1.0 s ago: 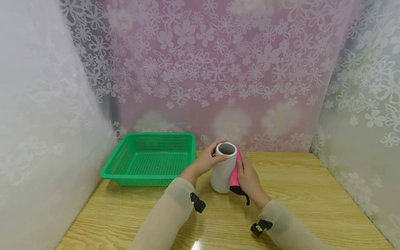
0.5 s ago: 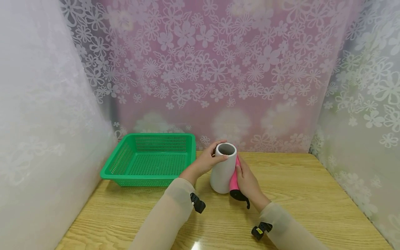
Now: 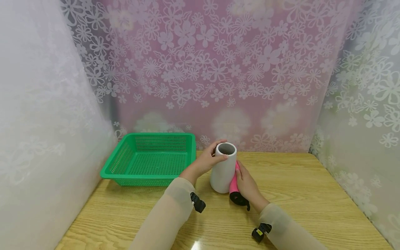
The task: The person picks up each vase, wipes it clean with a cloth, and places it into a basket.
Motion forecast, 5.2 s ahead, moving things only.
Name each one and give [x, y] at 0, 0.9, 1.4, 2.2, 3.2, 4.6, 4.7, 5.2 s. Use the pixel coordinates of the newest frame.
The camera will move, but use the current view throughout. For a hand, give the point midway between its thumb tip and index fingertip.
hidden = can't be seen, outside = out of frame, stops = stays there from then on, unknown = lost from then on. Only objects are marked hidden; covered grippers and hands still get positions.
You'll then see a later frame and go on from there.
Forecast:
pink cloth with black trim: [234, 184] [236, 187] [237, 187] [241, 186] [246, 179] [249, 173] stops
right hand: [240, 163] [240, 166] [240, 166] [242, 168] [248, 159] [253, 153] stops

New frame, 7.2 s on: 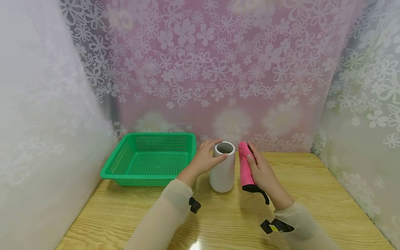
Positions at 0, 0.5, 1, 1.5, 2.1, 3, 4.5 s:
pink cloth with black trim: [246, 167] [241, 158] [235, 159] [234, 159] [234, 161] [234, 168] [235, 185]
right hand: [251, 147] [248, 142] [242, 143] [242, 144] [243, 145] [244, 149] [242, 165]

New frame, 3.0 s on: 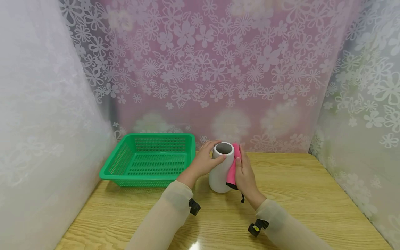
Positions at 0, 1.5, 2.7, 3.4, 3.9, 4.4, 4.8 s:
pink cloth with black trim: [233, 168] [234, 185] [247, 170] [242, 158] [236, 158] [234, 160] [234, 163]
right hand: [243, 150] [241, 166] [250, 150] [248, 138] [242, 143] [242, 147] [243, 148]

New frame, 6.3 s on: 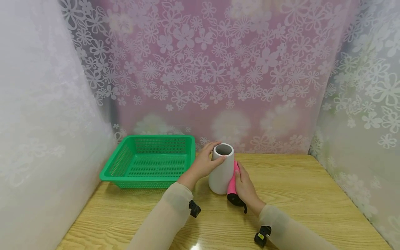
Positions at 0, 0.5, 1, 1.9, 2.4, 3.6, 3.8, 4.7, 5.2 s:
pink cloth with black trim: [233, 184] [234, 187] [237, 187] [247, 169] [245, 162] [234, 159] [233, 159] [234, 162] [234, 163]
right hand: [241, 165] [240, 168] [240, 168] [250, 150] [248, 142] [240, 148] [240, 148] [243, 148] [244, 148]

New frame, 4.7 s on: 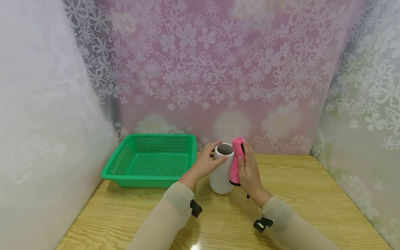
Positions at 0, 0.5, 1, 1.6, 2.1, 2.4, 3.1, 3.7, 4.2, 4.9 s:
pink cloth with black trim: [236, 162] [236, 163] [236, 165] [236, 170] [235, 177] [236, 183] [236, 187] [238, 188] [242, 185] [246, 180]
right hand: [245, 148] [246, 148] [246, 150] [245, 153] [244, 158] [242, 163] [241, 168] [242, 169] [245, 167] [250, 161]

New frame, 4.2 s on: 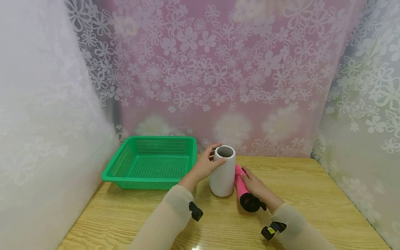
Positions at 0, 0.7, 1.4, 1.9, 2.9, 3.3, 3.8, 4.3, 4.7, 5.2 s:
pink cloth with black trim: [242, 187] [247, 182] [249, 180] [247, 179] [247, 173] [247, 171] [244, 163] [237, 163] [233, 163] [231, 163]
right hand: [245, 169] [251, 163] [254, 159] [252, 158] [253, 153] [254, 151] [252, 147] [244, 150] [240, 150] [239, 150]

